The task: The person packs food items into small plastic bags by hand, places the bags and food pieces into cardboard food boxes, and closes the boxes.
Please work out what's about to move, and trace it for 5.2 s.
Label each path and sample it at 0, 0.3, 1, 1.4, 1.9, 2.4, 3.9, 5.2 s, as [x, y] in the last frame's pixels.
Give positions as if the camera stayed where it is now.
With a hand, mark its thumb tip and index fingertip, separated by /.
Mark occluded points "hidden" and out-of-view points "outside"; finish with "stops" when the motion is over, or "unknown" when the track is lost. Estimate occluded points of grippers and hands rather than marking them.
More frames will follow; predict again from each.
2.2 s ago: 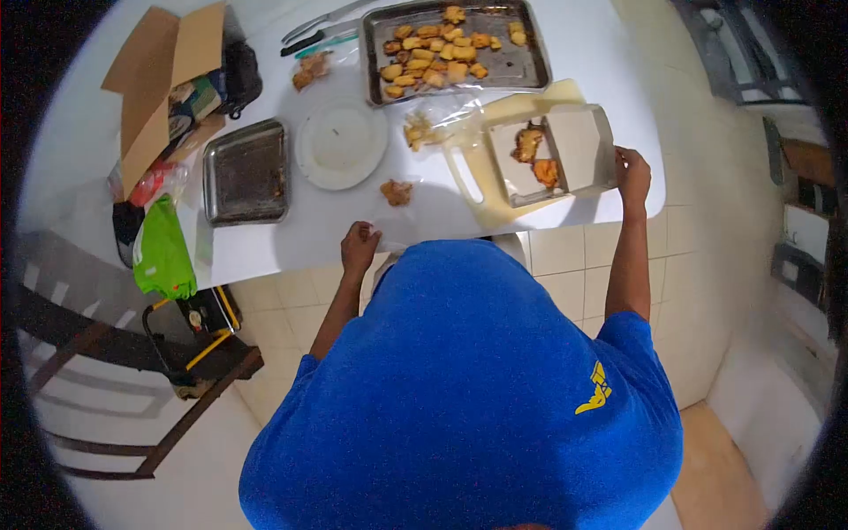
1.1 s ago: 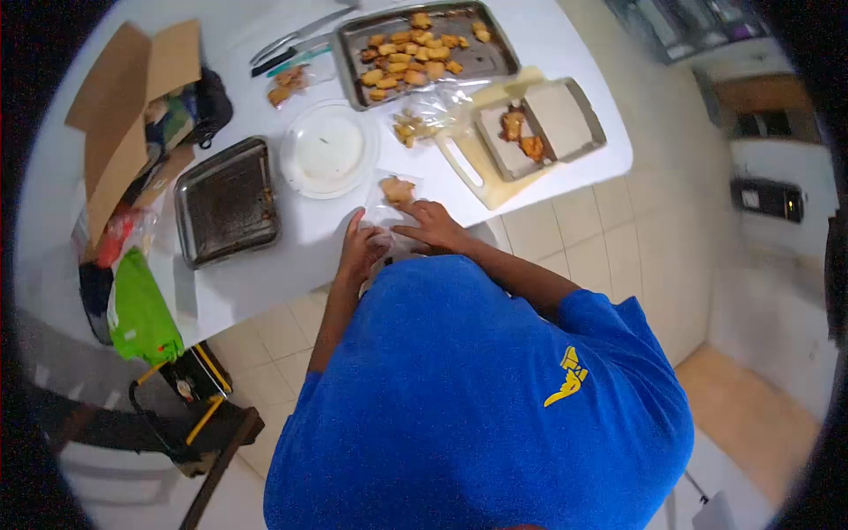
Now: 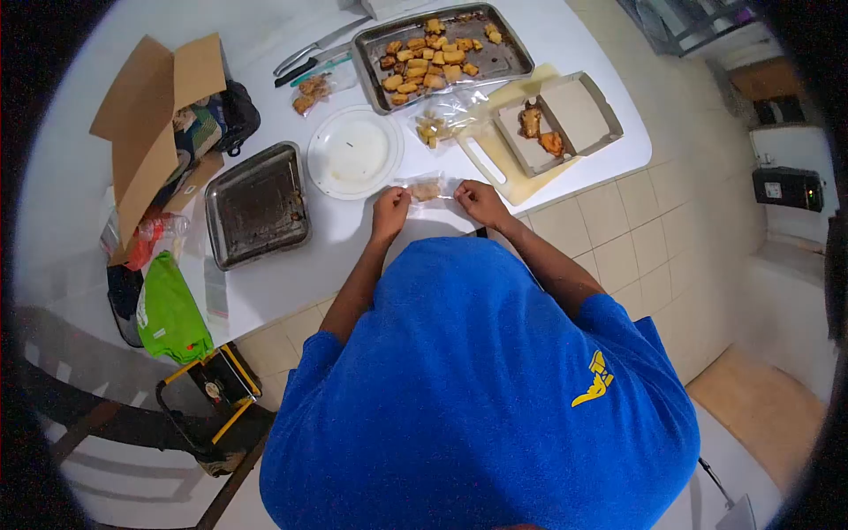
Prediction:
small plastic bag of brown food: [427, 191] [428, 188] [433, 187] [431, 186] [432, 188] [438, 202] [437, 214] [467, 198]
left hand: [408, 192]/[406, 197] [409, 185]/[406, 191] [421, 196]/[418, 182] [414, 197]/[417, 188] [421, 204]/[417, 199] [422, 180]/[424, 174] [438, 216]/[432, 188] [452, 201]/[447, 182]
right hand: [458, 195]/[459, 197] [453, 177]/[456, 179] [455, 179]/[452, 172] [457, 185]/[451, 180] [456, 195]/[455, 187] [457, 173]/[454, 168] [440, 218]/[438, 188] [483, 201]/[481, 186]

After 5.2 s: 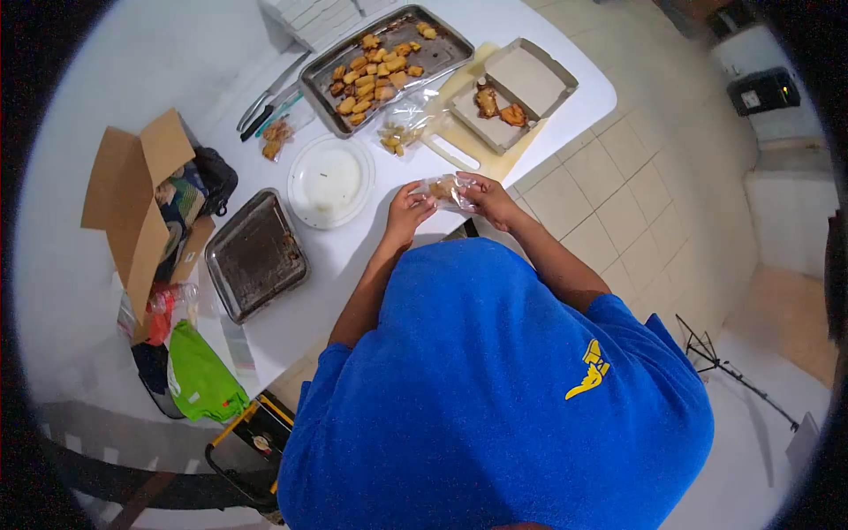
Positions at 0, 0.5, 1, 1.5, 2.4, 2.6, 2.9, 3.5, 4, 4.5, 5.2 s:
small plastic bag of brown food: [444, 192] [466, 175] [498, 124] [500, 134] stops
small plastic bag of yellow food strips: [396, 136] [396, 136] [396, 136] [396, 136] [415, 197] [414, 195] [414, 192] [413, 192] [416, 195] [423, 207] [432, 199]
left hand: [431, 200]/[422, 183] [457, 188]/[446, 178] [486, 127]/[481, 113] [448, 128]/[442, 118] [418, 190]/[415, 195] [393, 172]/[384, 167] [386, 164]/[386, 158] [392, 179]/[389, 171] [401, 191]/[401, 181] [422, 201]/[411, 172] [416, 194]/[411, 182]
right hand: [460, 190]/[455, 177] [483, 173]/[482, 158] [520, 131]/[517, 122] [510, 140]/[506, 140] [415, 176]/[408, 160] [409, 164]/[406, 155] [424, 155]/[418, 151] [426, 168]/[422, 164] [438, 187]/[429, 181] [425, 209]/[416, 178] [446, 180]/[445, 170]

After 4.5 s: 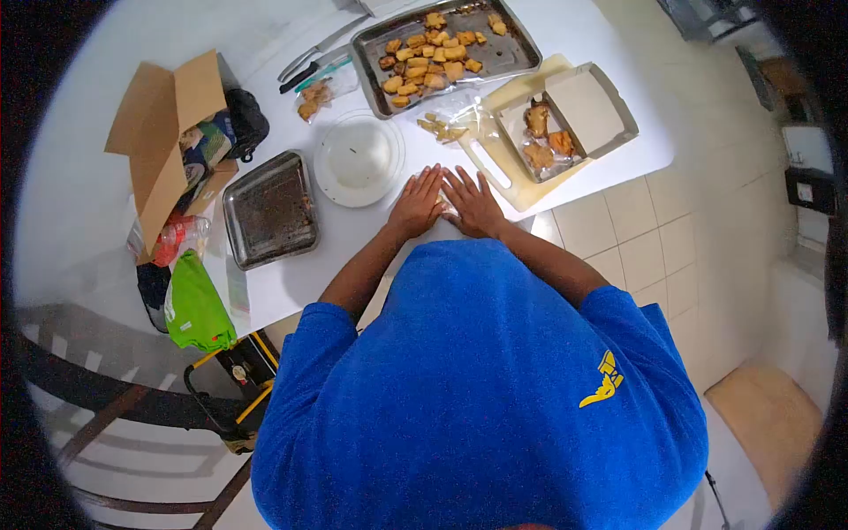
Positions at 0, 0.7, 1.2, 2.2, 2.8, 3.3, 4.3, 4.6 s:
small plastic bag of yellow food strips: [444, 208] [454, 203] [455, 190] [460, 189] [459, 198] [453, 205] [464, 200] [462, 202]
left hand: [443, 205]/[440, 173] [439, 197]/[437, 183] [437, 186]/[431, 180] [436, 180]/[431, 178] [443, 190]/[435, 190] [440, 218]/[443, 208] [448, 214]/[450, 197] [446, 205]/[447, 191]
right hand: [443, 215]/[443, 181] [472, 192]/[475, 182] [463, 180]/[461, 175] [463, 169]/[462, 164] [458, 198]/[462, 180] [466, 211]/[450, 195] [473, 205]/[460, 184] [477, 218]/[466, 196]

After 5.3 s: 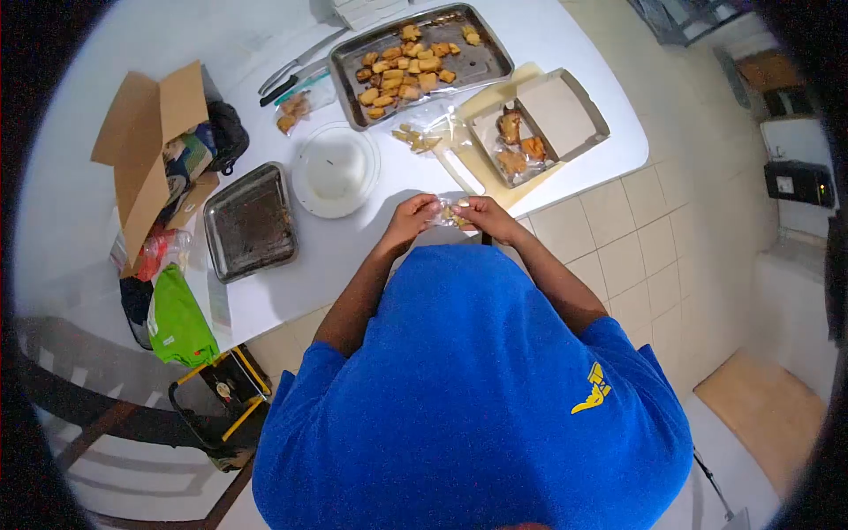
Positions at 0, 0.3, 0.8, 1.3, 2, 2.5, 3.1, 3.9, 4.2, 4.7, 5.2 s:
white cardboard food box: [538, 127] [538, 127] [538, 127] [539, 128] [513, 144] [516, 141] [518, 144] [514, 144] stops
small plastic bag of yellow food strips: [450, 213] [457, 204] [502, 123] hidden hidden hidden hidden hidden hidden hidden hidden
left hand: [435, 207]/[439, 202] [446, 194]/[451, 185] [454, 156]/[444, 136] [493, 149]/[492, 126] [454, 129]/[478, 116] [500, 169]/[506, 133] [506, 166]/[534, 145] [504, 171]/[536, 150] [496, 166]/[485, 122] [489, 141]/[480, 143] [488, 138]/[474, 144]
right hand: [455, 210]/[451, 214] [463, 196]/[450, 197] [493, 124]/[509, 119] [578, 132]/[600, 134] [576, 158]/[554, 139] [532, 175]/[537, 137] [538, 174]/[559, 169] [544, 160]/[543, 164] [548, 161]/[546, 170] [546, 165]/[539, 178] [540, 168]/[529, 189]

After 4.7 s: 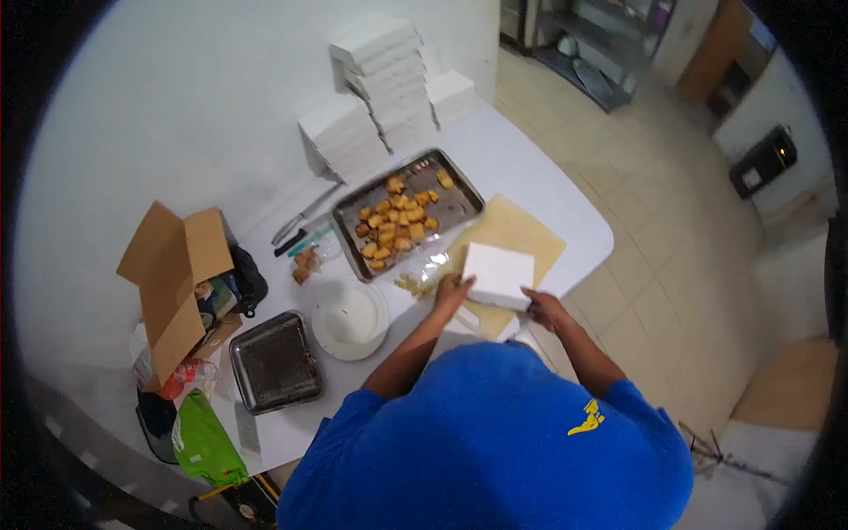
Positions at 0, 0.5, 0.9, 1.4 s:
white cardboard food box: [498, 276] [497, 275] [513, 268] [516, 267]
right hand: [524, 286]/[522, 298] [520, 291]/[515, 309] [538, 285]/[531, 294] [542, 281]/[535, 289]

